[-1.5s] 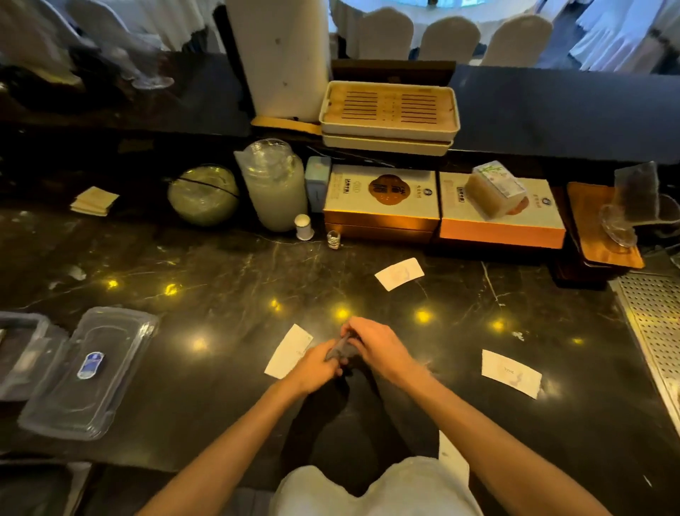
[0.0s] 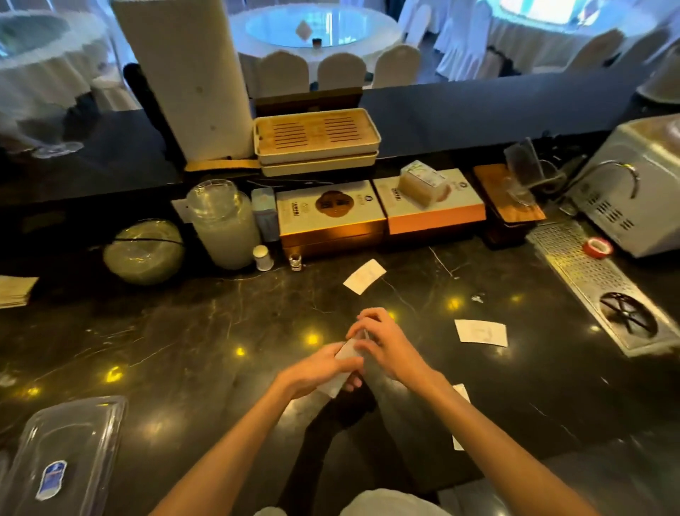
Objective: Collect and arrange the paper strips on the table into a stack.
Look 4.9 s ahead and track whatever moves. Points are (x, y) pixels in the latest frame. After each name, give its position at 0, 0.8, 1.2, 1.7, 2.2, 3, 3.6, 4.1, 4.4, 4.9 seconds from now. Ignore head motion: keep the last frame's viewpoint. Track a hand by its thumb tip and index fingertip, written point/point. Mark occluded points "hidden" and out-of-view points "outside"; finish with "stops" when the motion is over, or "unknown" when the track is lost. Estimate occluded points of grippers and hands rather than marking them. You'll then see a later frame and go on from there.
white paper strip stack: (340, 369) (410, 371) (410, 375) (451, 375) (420, 335) (409, 347) (382, 333) (344, 328) (349, 338) (396, 375)
white paper strip: (460, 415) (468, 419) (464, 401) (464, 367) hidden hidden hidden hidden hidden hidden
white paper strip: (481, 332) (481, 332) (481, 332) (481, 332) (478, 332) (431, 339) hidden hidden hidden hidden
white paper strip: (364, 276) (364, 276) (364, 276) (364, 276) (364, 276) (364, 276) (364, 276) (361, 279) (387, 290) (399, 365)
left hand: (366, 358)/(368, 356) (426, 369)/(421, 344) (433, 357)/(419, 348) (478, 341)/(471, 353) (433, 332)/(434, 311) (432, 317)/(422, 324) (401, 325)/(386, 305) (356, 311)/(342, 309) (350, 308)/(347, 319) (394, 326)/(416, 349)
right hand: (358, 341)/(349, 335) (463, 422)/(492, 408) (471, 419)/(479, 402) (470, 347)/(466, 341) (493, 328)/(493, 314) (453, 330)/(455, 321) (390, 292)/(380, 285) (377, 275)/(364, 262) (399, 287)/(398, 284) (403, 348)/(394, 340)

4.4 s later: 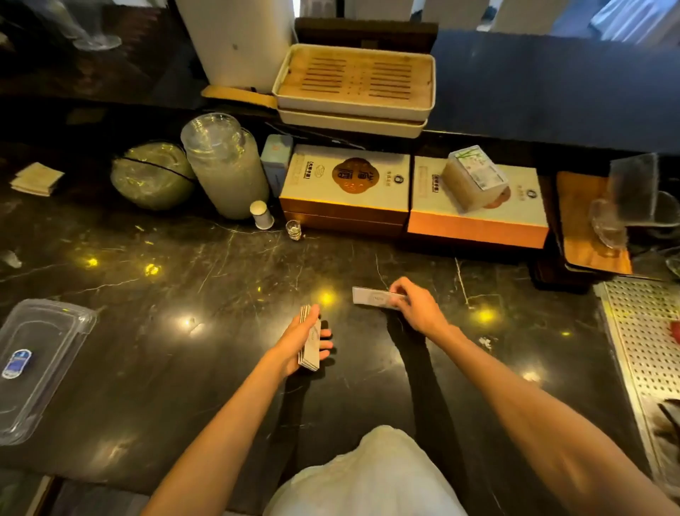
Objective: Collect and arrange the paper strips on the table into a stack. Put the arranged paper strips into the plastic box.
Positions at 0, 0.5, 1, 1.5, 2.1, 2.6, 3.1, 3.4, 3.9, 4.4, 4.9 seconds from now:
white paper strip stack: (310, 337) (329, 408) (260, 427) (150, 359) (128, 375) (112, 439) (32, 475) outside outside outside (40, 171)
white paper strip: (377, 298) (338, 395) hidden hidden hidden hidden hidden hidden hidden hidden hidden
left hand: (322, 307)/(320, 313) (341, 357)/(368, 386) (270, 387)/(291, 387) (137, 330)/(172, 328) (108, 371)/(115, 337) (90, 443)/(112, 417) (5, 466)/(32, 443) outside outside outside (27, 161)/(30, 158)
right hand: (392, 299)/(392, 295) (350, 381)/(343, 368) (272, 406)/(265, 362) (166, 381)/(177, 356) (153, 383)/(158, 363) (125, 449)/(133, 422) (46, 480)/(51, 454) outside outside outside (48, 168)/(62, 171)

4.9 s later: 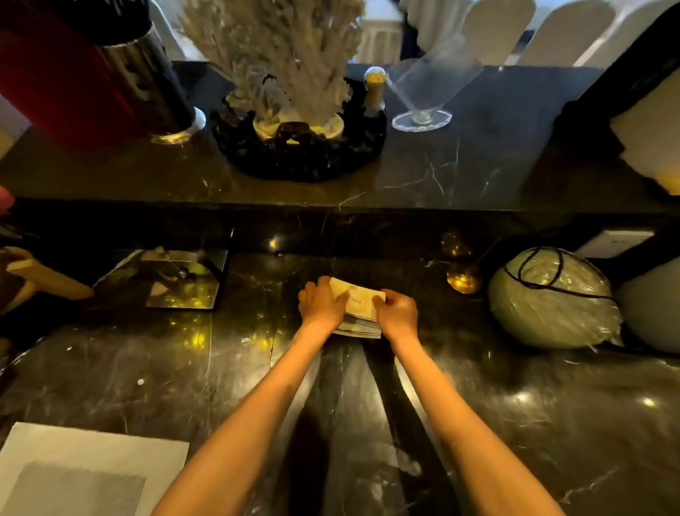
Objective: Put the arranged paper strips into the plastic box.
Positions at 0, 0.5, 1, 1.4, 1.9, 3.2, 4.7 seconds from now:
white paper strip stack: (357, 301) (353, 319) (356, 339) (358, 338) (361, 340) (358, 469) outside
small pile of paper strips: (357, 327) (352, 340) hidden hidden hidden hidden hidden
left hand: (345, 291)/(328, 280) (350, 319)/(329, 311) (347, 348)/(349, 317) (352, 350)/(350, 320) (354, 353)/(352, 321) (323, 497)/(338, 438) outside
right hand: (377, 297)/(378, 295) (377, 313)/(381, 303) (382, 349)/(371, 315) (376, 368)/(374, 319) (374, 368)/(373, 319) (378, 494)/(378, 446) outside

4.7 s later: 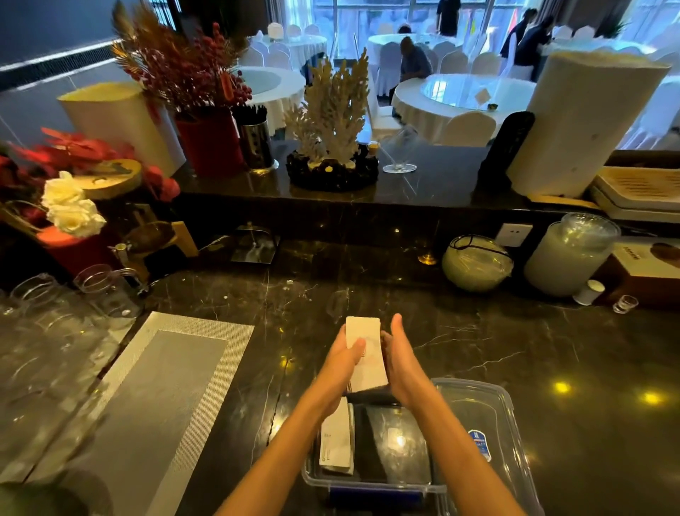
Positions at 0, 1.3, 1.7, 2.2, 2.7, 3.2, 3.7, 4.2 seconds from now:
white paper strip stack: (365, 353) (384, 379) (409, 378) (403, 423) (418, 439) stops
left hand: (364, 335)/(361, 322) (380, 364)/(395, 368) (418, 393)/(403, 356) (406, 421)/(396, 407) (426, 441)/(401, 418) (420, 448)/(411, 428) (397, 434)/(398, 424) (371, 431)/(360, 404)
right hand: (394, 317)/(366, 331) (384, 348)/(379, 338) (397, 352)/(418, 345) (433, 364)/(436, 368) (441, 408)/(440, 398) (442, 409)/(440, 399) (441, 406)/(429, 401) (438, 407)/(427, 406)

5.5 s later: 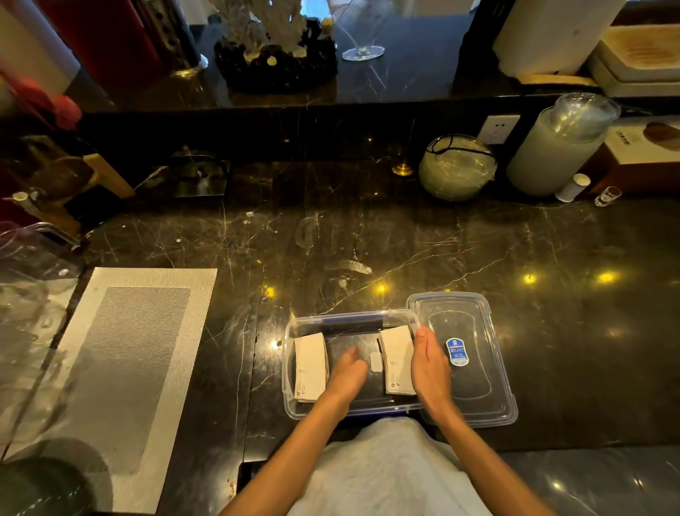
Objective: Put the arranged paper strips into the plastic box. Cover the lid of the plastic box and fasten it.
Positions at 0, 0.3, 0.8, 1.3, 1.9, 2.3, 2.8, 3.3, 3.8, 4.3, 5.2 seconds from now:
clear plastic lid with blue label: (457, 352) (457, 352) (457, 352) (457, 352) (472, 358) (516, 360) (579, 362) (450, 306) (359, 358) stops
left hand: (364, 364)/(362, 345) (393, 371)/(402, 362) (380, 366)/(386, 352) (373, 393)/(357, 401) (446, 307)/(437, 301) (488, 339)/(459, 300) (551, 332)/(525, 311) (395, 290)/(375, 272) (301, 359)/(284, 345) (293, 362)/(285, 348) (337, 368)/(330, 327)
right hand: (421, 331)/(409, 334) (424, 331)/(409, 333) (423, 332)/(409, 336) (422, 331)/(412, 325) (496, 396)/(527, 367) (582, 392)/(601, 383) (618, 367)/(641, 380) (489, 314)/(489, 291) (412, 342)/(426, 318) (410, 343)/(425, 318) (380, 348)/(387, 314)

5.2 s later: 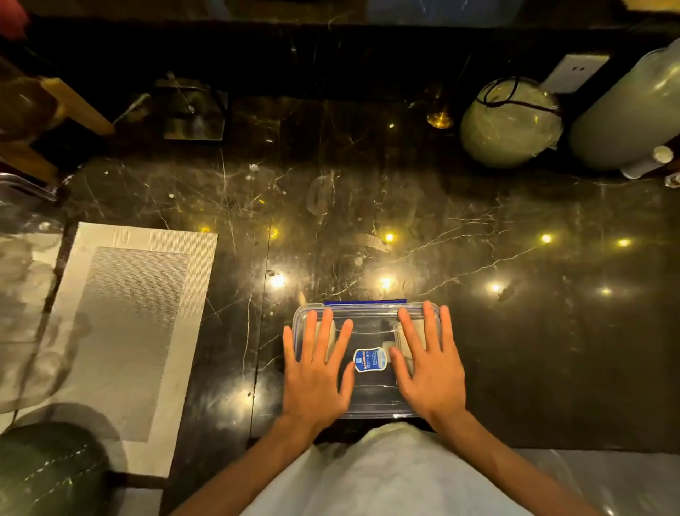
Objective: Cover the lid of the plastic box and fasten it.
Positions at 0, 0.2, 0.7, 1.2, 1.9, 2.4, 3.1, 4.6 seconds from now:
clear plastic lid with blue label: (370, 360) (370, 359) (370, 354) (369, 354) (369, 354) (369, 356) (370, 362) (364, 239)
left hand: (348, 365)/(343, 322) (350, 365)/(345, 323) (358, 324)/(353, 302) (357, 319)/(358, 299) (361, 318)/(361, 301) (360, 318)/(363, 301) (355, 320)/(352, 285) (354, 291)/(342, 256)
right hand: (397, 349)/(408, 311) (397, 349)/(408, 310) (396, 346)/(406, 308) (396, 347)/(408, 308) (368, 432)/(366, 365) (385, 419)/(364, 374) (374, 426)/(368, 376) (382, 287)/(394, 250)

